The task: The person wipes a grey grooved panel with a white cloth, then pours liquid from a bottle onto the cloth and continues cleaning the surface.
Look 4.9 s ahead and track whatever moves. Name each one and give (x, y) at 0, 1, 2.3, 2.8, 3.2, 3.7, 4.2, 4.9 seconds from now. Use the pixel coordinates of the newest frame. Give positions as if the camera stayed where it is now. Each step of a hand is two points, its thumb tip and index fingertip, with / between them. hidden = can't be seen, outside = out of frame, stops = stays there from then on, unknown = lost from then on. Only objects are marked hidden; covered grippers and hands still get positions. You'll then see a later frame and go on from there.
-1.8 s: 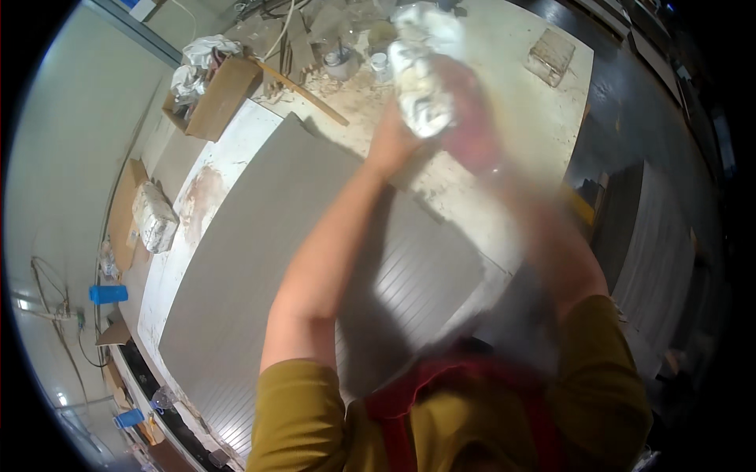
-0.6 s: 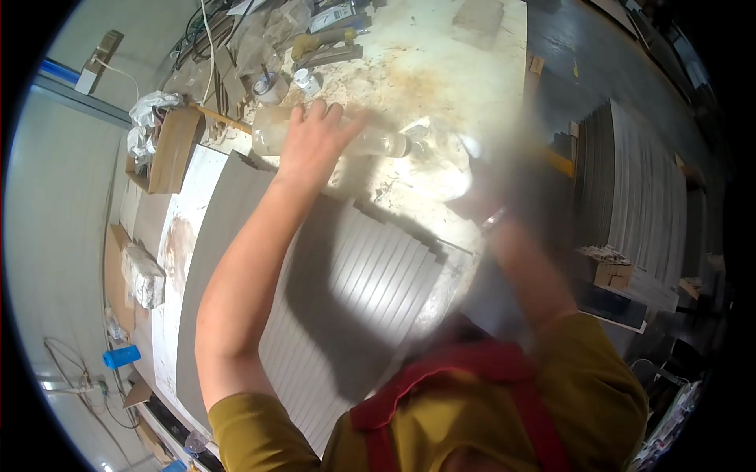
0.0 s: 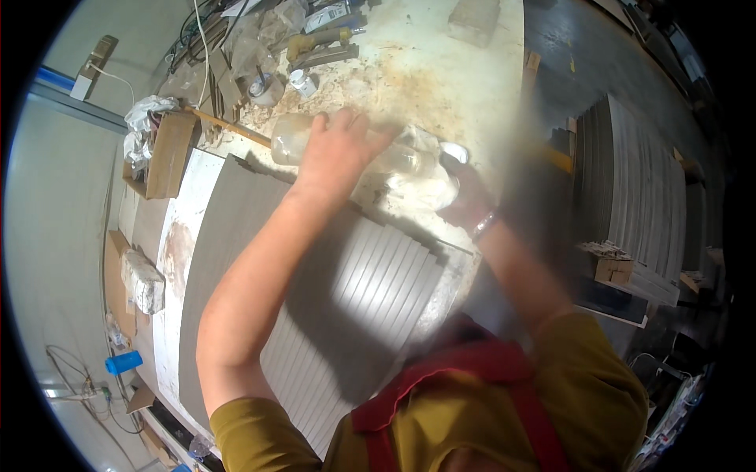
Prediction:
white cloth: (425, 175) (404, 187) (359, 268) (431, 186) (469, 192) (408, 235) (350, 194) (354, 213)
clear bottle with white cap: (352, 149) (285, 134) (291, 124) stops
left hand: (351, 148)/(390, 130) (290, 165)/(246, 145) (336, 443)/(304, 428) (338, 441)/(305, 428) (336, 440)/(303, 428) (339, 440)/(305, 428) (340, 440)/(305, 427) (289, 429)/(259, 412)
right hand: (444, 154)/(421, 150) (433, 199)/(407, 180) (376, 276)/(358, 250) (425, 221)/(421, 196) (447, 216)/(446, 187) (411, 241)/(403, 213) (346, 248)/(346, 227) (367, 261)/(358, 223)

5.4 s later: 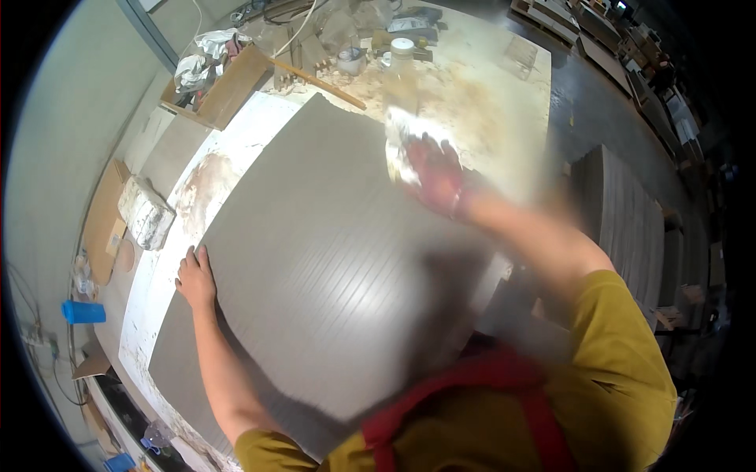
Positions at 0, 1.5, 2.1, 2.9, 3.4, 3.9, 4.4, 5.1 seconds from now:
white cloth: (413, 145) (359, 140) (331, 98) (310, 125) (318, 84) (299, 102) (315, 93) (321, 138)
right hand: (405, 191)/(406, 152) (354, 181)/(356, 144) (330, 129)/(335, 106) (312, 152)/(312, 129) (315, 100)/(315, 94) (294, 116)/(296, 103) (311, 106)/(311, 98) (328, 149)/(325, 133)

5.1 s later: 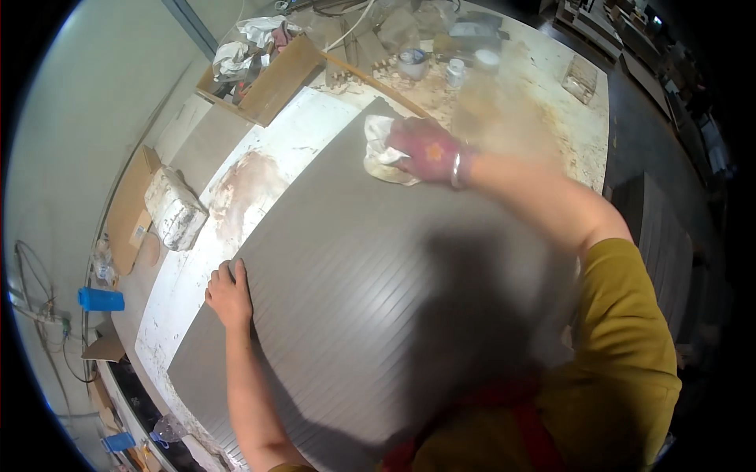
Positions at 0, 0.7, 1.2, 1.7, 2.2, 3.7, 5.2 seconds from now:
white cloth: (387, 150) (323, 247) (340, 162) (340, 171) (317, 418) (525, 223) (345, 329)
left hand: (239, 264)/(228, 265) (241, 262)/(230, 262) (196, 333)/(191, 330) (189, 336)/(187, 331) (186, 337)/(183, 330) outside/(314, 465) outside
right hand: (394, 164)/(391, 145) (339, 281)/(318, 266) (328, 189)/(327, 163) (340, 224)/(329, 187) (357, 430)/(322, 432) (501, 260)/(508, 228) (381, 357)/(352, 335)

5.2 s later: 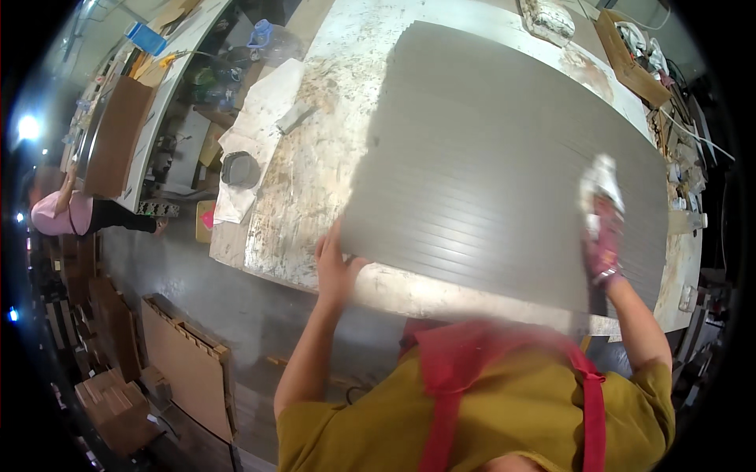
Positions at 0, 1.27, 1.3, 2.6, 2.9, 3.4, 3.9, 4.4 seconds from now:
white cloth: (600, 191) (458, 103) (501, 95) (406, 31) (518, 52) (446, 71) (566, 122) (655, 225)
left hand: (363, 260)/(342, 221) (316, 59)/(341, 59) (317, 52)/(340, 52) (374, 19)/(394, 29) (379, 18)/(405, 29) (353, 18)/(373, 29) (500, 143)/(501, 114) (500, 280)/(505, 241)
right hand: (584, 227)/(595, 198) (467, 145)/(460, 113) (496, 135)/(494, 106) (400, 46)/(400, 23) (515, 73)/(516, 51) (436, 106)/(437, 74) (546, 148)/(553, 121) (639, 235)/(650, 224)

